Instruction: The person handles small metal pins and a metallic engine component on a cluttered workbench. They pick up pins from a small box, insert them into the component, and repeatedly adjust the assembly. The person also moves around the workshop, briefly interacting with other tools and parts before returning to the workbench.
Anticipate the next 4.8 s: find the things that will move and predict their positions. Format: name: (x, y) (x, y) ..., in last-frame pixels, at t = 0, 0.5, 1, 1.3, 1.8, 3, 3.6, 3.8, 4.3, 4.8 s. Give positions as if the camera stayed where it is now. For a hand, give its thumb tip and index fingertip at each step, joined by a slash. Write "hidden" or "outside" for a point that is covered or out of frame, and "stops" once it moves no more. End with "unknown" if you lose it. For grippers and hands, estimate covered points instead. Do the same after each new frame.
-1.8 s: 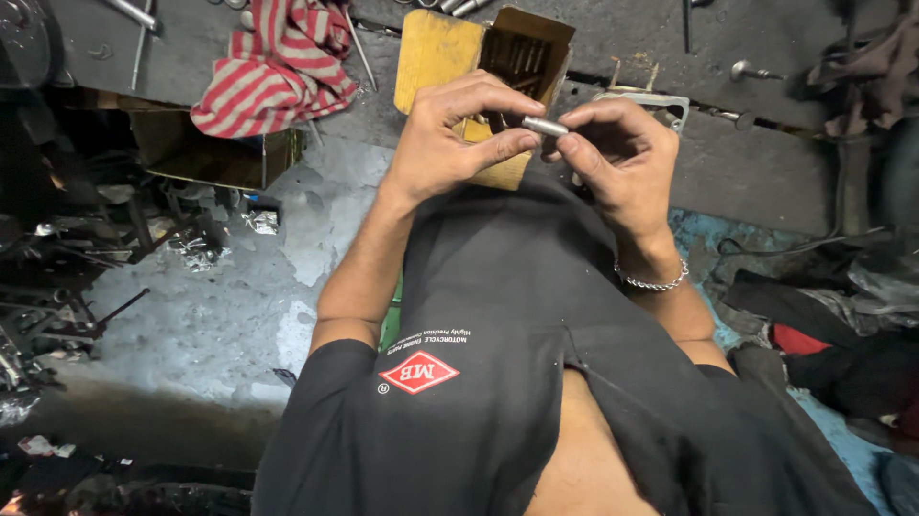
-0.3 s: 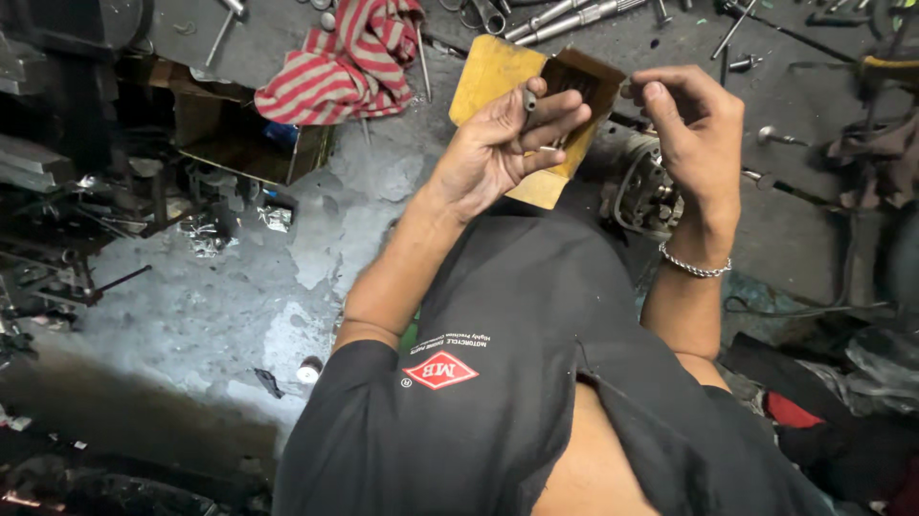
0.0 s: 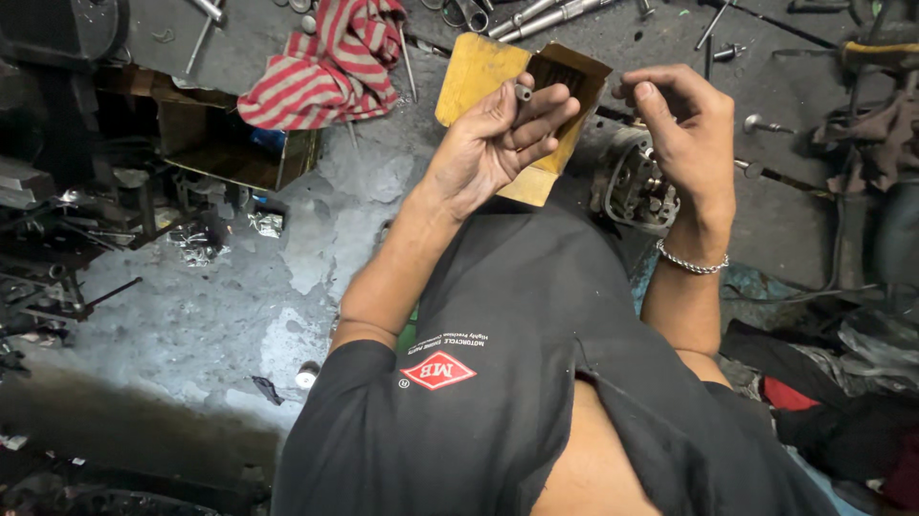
red and white striped rag: (327, 75) (327, 75) (350, 39) (189, 74) (49, 99) outside (339, 36) stops
small metal valve guide sleeve: (523, 92) (358, 48) hidden hidden hidden (366, 60) outside outside (397, 21) (574, 92)
left hand: (501, 89)/(530, 81) (336, 39)/(363, 35) (370, 42)/(334, 21) (145, 122)/(122, 125) (12, 199)/outside (407, 51)/(373, 72) outside outside (417, 70)/(416, 74) (587, 107)/(598, 78)
right hand: (640, 87)/(631, 79) (628, 101)/(617, 93) (617, 84)/(607, 73) (647, 89)/(640, 83) (637, 75)/(628, 69) (515, 157)/(501, 144) (563, 176)/(549, 165) (595, 133)/(586, 121) (659, 20)/(656, 7) (680, 135)/(684, 138)

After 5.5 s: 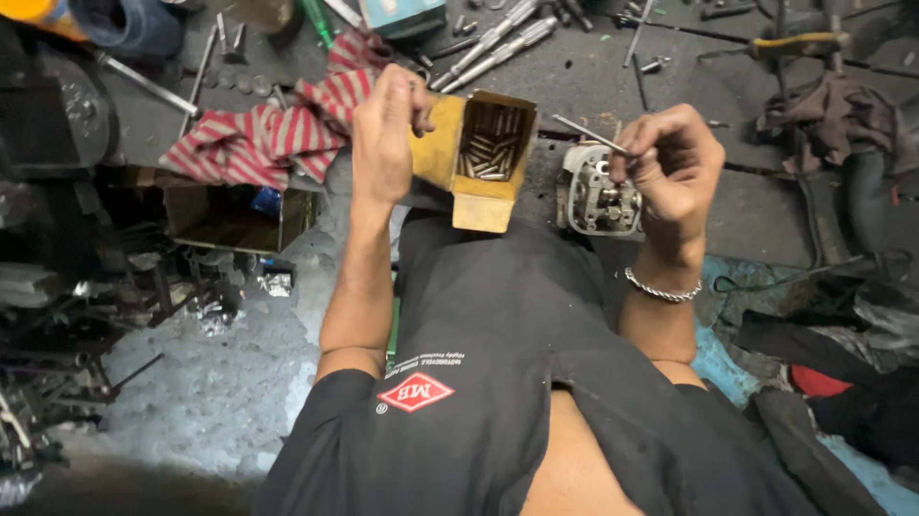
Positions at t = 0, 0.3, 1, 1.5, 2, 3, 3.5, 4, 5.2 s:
red and white striped rag: (280, 126) (258, 124) (280, 124) (278, 110) (291, 115) stops
small metal valve guide sleeve: (352, 111) (299, 102) (338, 129) hidden hidden (483, 149) (514, 143) (513, 134) (521, 95)
thin steel engine valve: (596, 138) (571, 146) (337, 106) (396, 141) (509, 142) (534, 148) (549, 152) (539, 158) (567, 134)
left hand: (415, 86)/(422, 99) (341, 109)/(308, 108) (359, 120)/(333, 118) (326, 94)/(298, 80) (445, 124)/(447, 116) (494, 156)/(502, 126) (534, 165)/(530, 135) (518, 148)/(534, 128) (505, 95)/(518, 76)
right hand: (632, 147)/(638, 151) (600, 151)/(608, 155) (388, 134)/(369, 125) (429, 137)/(428, 138) (543, 143)/(553, 145) (576, 142)/(573, 159) (570, 157)/(575, 173) (544, 170)/(566, 150) (607, 156)/(599, 177)

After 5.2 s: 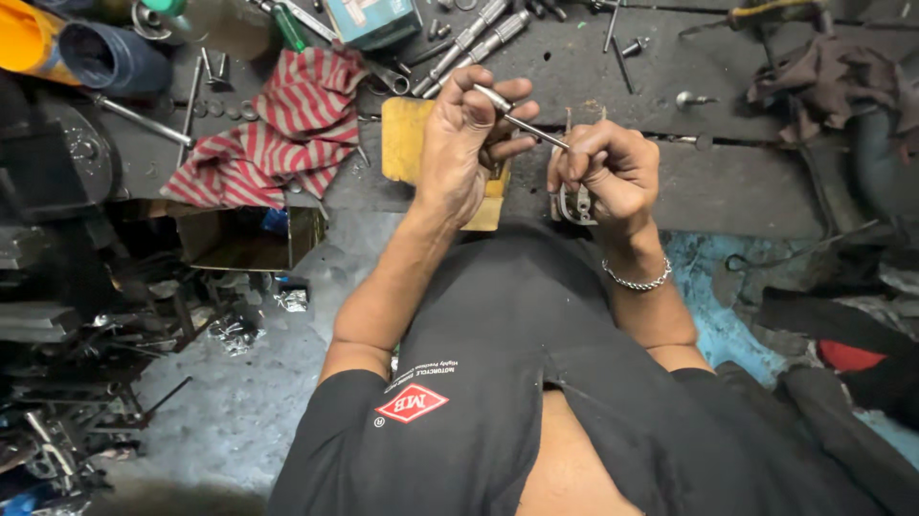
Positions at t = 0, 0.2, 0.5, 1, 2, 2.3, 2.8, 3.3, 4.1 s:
small metal valve guide sleeve: (492, 99) (494, 97) (496, 109) (522, 134) hidden hidden (498, 127) (529, 132) (530, 140)
thin steel engine valve: (540, 133) (542, 132) (545, 130) (527, 138) (559, 93) (570, 75) (554, 137) (545, 133) (544, 143)
left hand: (475, 100)/(489, 80) (475, 99)/(492, 79) (479, 117)/(487, 89) (496, 127)/(515, 107) outside (487, 125)/(508, 100) (514, 136)/(520, 115) (529, 144)/(538, 123) (511, 141)/(536, 128)
right hand: (581, 152)/(577, 173) (590, 147)/(582, 168) (586, 155)/(587, 167) (551, 171)/(543, 176) unknown

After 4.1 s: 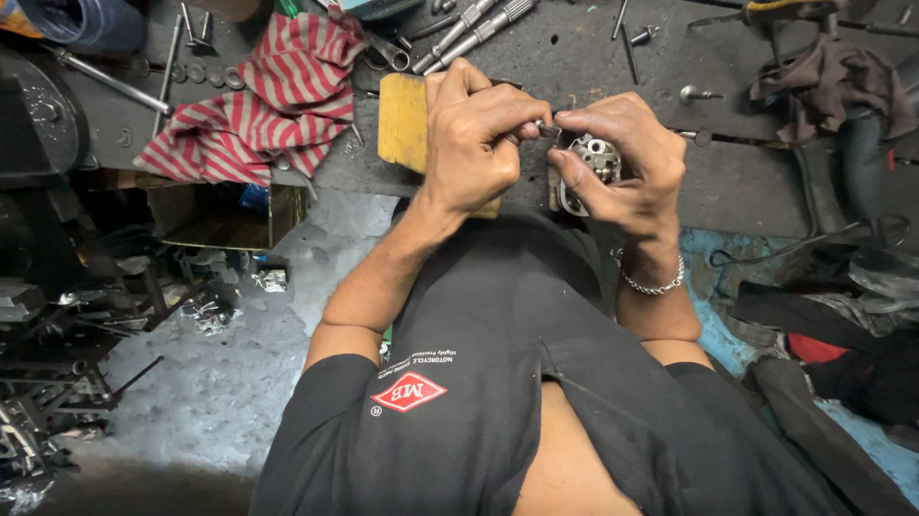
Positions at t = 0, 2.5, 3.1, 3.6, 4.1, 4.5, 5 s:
cardboard valve guide box: (428, 136) (428, 136) (460, 124) (480, 118) (479, 132) (489, 36) hidden
thin steel engine valve: (554, 132) hidden (689, 73) stops
left hand: (516, 128)/(545, 116) (383, 136)/(377, 151) (441, 157)/(408, 86) (538, 152)/(517, 77) (450, 199)/(420, 65) (467, 113)/outside (478, 99)/(490, 80)

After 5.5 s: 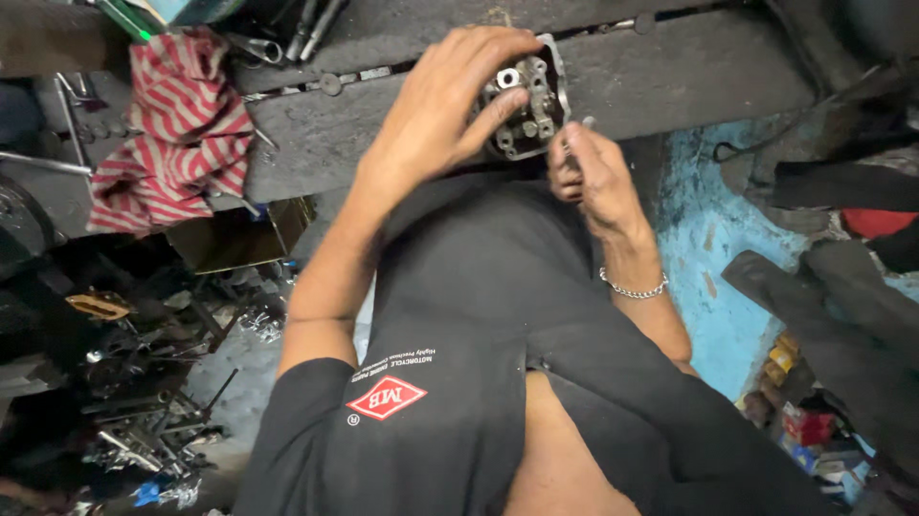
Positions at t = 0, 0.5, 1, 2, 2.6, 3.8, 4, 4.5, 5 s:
metal engine cylinder head: (524, 100) (537, 100) (525, 90) (495, 82) (528, 74) hidden hidden hidden hidden
left hand: (523, 117)/(530, 43) (538, 138)/(515, 16) (532, 146)/(465, 93) (494, 148)/(473, 132) (545, 112)/(468, 48) (233, 464)/(223, 460) (238, 507)/(228, 503) (238, 505)/(234, 504) outside
right hand: (575, 123)/(563, 159) (711, 94)/(690, 103) outside (600, 77)/(588, 68) (577, 56)/(578, 27) (229, 422)/(201, 420) (233, 463)/(220, 464) (239, 509)/(241, 515) outside

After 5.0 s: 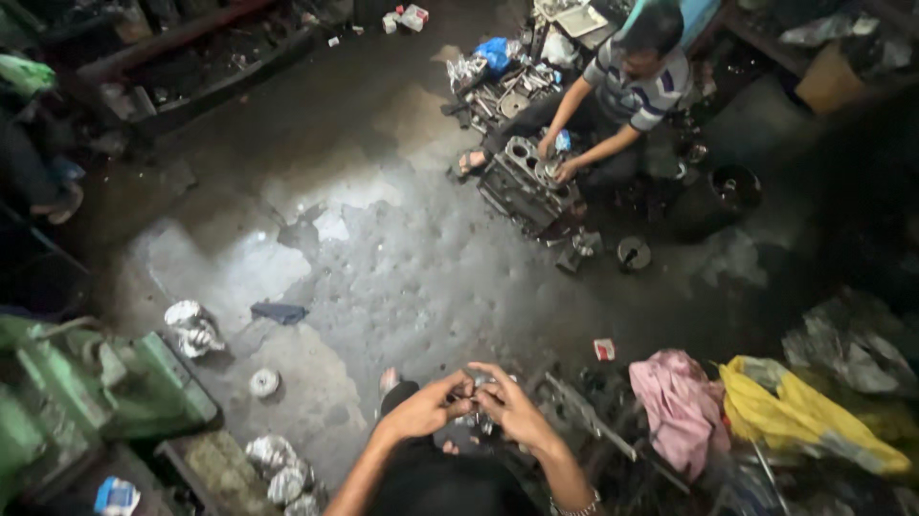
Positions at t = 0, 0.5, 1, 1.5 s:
left hand: (470, 408)/(472, 397) (468, 233)/(468, 228) (525, 233)/(543, 241) (724, 262)/(738, 266)
right hand: (475, 397)/(467, 367) (475, 233)/(474, 220) (535, 243)/(541, 240) (695, 281)/(703, 278)

